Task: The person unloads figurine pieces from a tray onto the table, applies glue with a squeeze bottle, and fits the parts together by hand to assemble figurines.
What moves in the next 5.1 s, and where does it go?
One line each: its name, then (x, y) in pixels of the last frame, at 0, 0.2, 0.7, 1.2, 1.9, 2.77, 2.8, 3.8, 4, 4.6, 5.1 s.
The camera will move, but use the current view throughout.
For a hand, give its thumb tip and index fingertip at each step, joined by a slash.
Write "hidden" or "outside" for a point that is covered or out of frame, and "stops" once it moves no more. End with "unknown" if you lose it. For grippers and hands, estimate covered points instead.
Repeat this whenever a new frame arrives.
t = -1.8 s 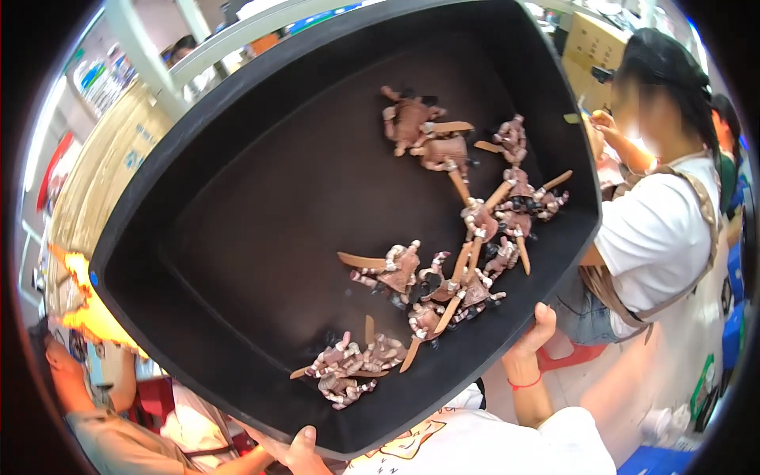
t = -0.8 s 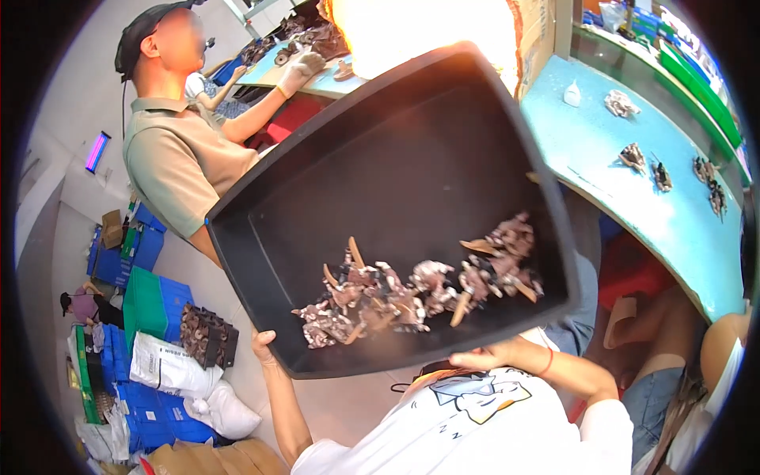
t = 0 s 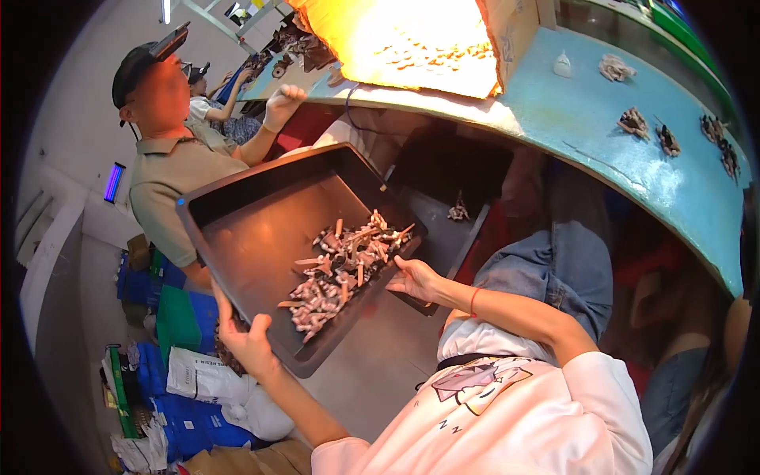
black plastic tray: (303, 249) (316, 237) (309, 211) (310, 210) (256, 233) (704, 129) (708, 138) hidden hidden hidden hidden
batch of brown figurines: (344, 271) (362, 252) (403, 226) (420, 225) stops
left hand: (260, 320)/(222, 278) (289, 277)/(256, 234) (343, 264)/(307, 207) (353, 280)/(325, 215) (247, 411)/(172, 377) (675, 68)/(658, 13) (673, 66)/(663, 22) (672, 62)/(672, 52) (691, 100)/(697, 99) (661, 228)/(683, 230) (605, 218)/(628, 210)
right hand: (395, 256)/(382, 266) (400, 255)/(389, 262) (389, 256)/(379, 260) (389, 266)/(378, 270) (354, 330)/(336, 344) unknown

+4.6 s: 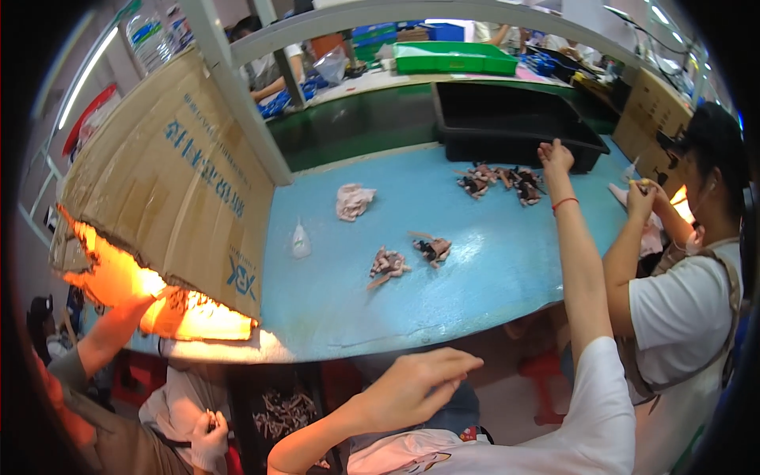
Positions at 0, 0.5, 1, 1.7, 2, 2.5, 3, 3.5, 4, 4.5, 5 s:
brown figurine with sword: (432, 249) (432, 249) (406, 295) (315, 357) (297, 363) (307, 362) (304, 318) (312, 314) (302, 311) (303, 316) (324, 318)
white glue squeeze bottle: (300, 242) (300, 242) (300, 242) (300, 242) (300, 242) (308, 240) (378, 271) (412, 274) (418, 277) (424, 277) (468, 284)
left hand: (452, 385)/(479, 363) (397, 405)/(414, 386) (367, 358)/(345, 327) (322, 372)/(316, 342) (302, 375)/(307, 357) (310, 374)/(315, 357) (317, 331)/(305, 312) (320, 323)/(314, 308) (318, 318)/(308, 300) (318, 323)/(303, 308) (337, 326)/(321, 308)
right hand: (554, 138)/(552, 142) (439, 268)/(424, 235) (411, 272)/(397, 265) (326, 273)/(318, 257) (299, 237)/(307, 224) (318, 251)/(312, 229) (397, 261)/(371, 253) (435, 255)/(407, 262) (444, 258)/(410, 264) (440, 275)/(416, 260) (465, 292)/(464, 266)

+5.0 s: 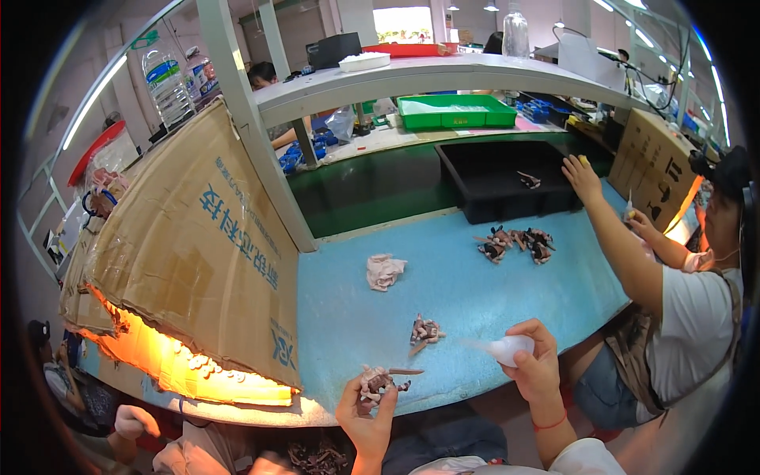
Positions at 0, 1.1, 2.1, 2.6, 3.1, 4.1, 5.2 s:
brown figurine with sword: (376, 385) (354, 385) (368, 398) (373, 402) (385, 402) stops
white glue squeeze bottle: (512, 349) (506, 351) (512, 359) (519, 367) (507, 371) (477, 388) (477, 391)
left hand: (388, 391)/(372, 376) (365, 388)/(351, 372) (379, 398)/(363, 385) (389, 405)/(365, 393) (399, 409)/(376, 392) (391, 405)/(367, 392) (387, 405)/(364, 395)
right hand: (509, 356)/(505, 333) (504, 351)/(494, 335) (507, 369)/(500, 346) (527, 367)/(510, 355) (522, 367)/(512, 355) (484, 389)/(494, 370) (481, 393)/(494, 372)

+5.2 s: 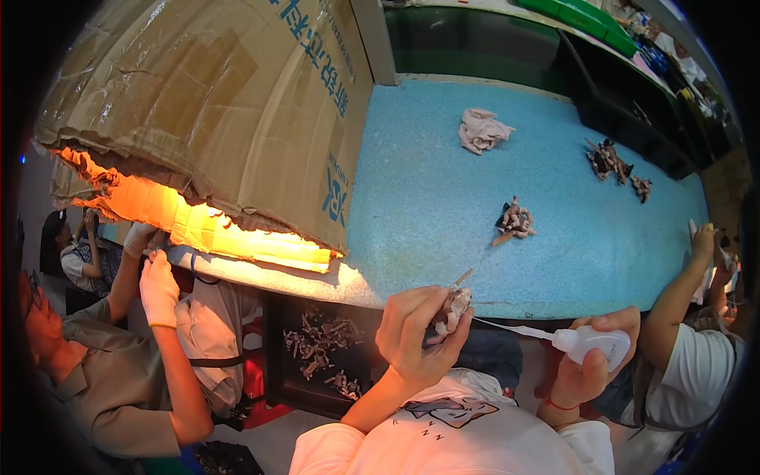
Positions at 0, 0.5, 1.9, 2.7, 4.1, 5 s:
white glue squeeze bottle: (593, 346) (590, 354) (587, 375) (594, 356) stops
left hand: (458, 309)/(443, 294) (458, 309)/(444, 295) (458, 309)/(443, 300) (461, 313)/(439, 296) (463, 337)/(441, 307) (464, 324)/(442, 310)
right hand: (597, 352)/(601, 322) (588, 361)/(596, 330) (565, 388)/(599, 355) (591, 364)/(602, 336) (596, 358)/(603, 330) (597, 362)/(601, 332)

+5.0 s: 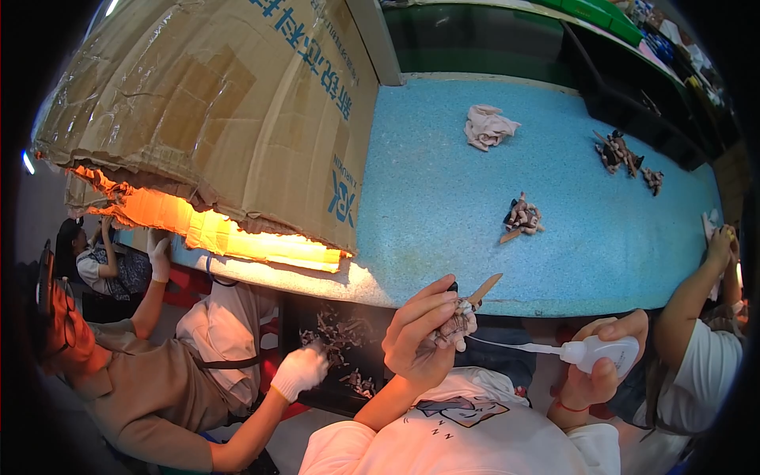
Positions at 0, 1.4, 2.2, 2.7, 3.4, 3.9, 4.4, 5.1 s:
white glue squeeze bottle: (601, 354) (601, 359) (596, 368) (593, 363) (595, 362) (595, 359) (593, 360) (577, 371)
right hand: (602, 362)/(608, 331) (607, 371)/(610, 335) (590, 377)/(606, 342) (586, 377)/(604, 339) (587, 371)/(603, 337) (592, 367)/(605, 337) (592, 369)/(606, 338) (562, 383)/(591, 348)

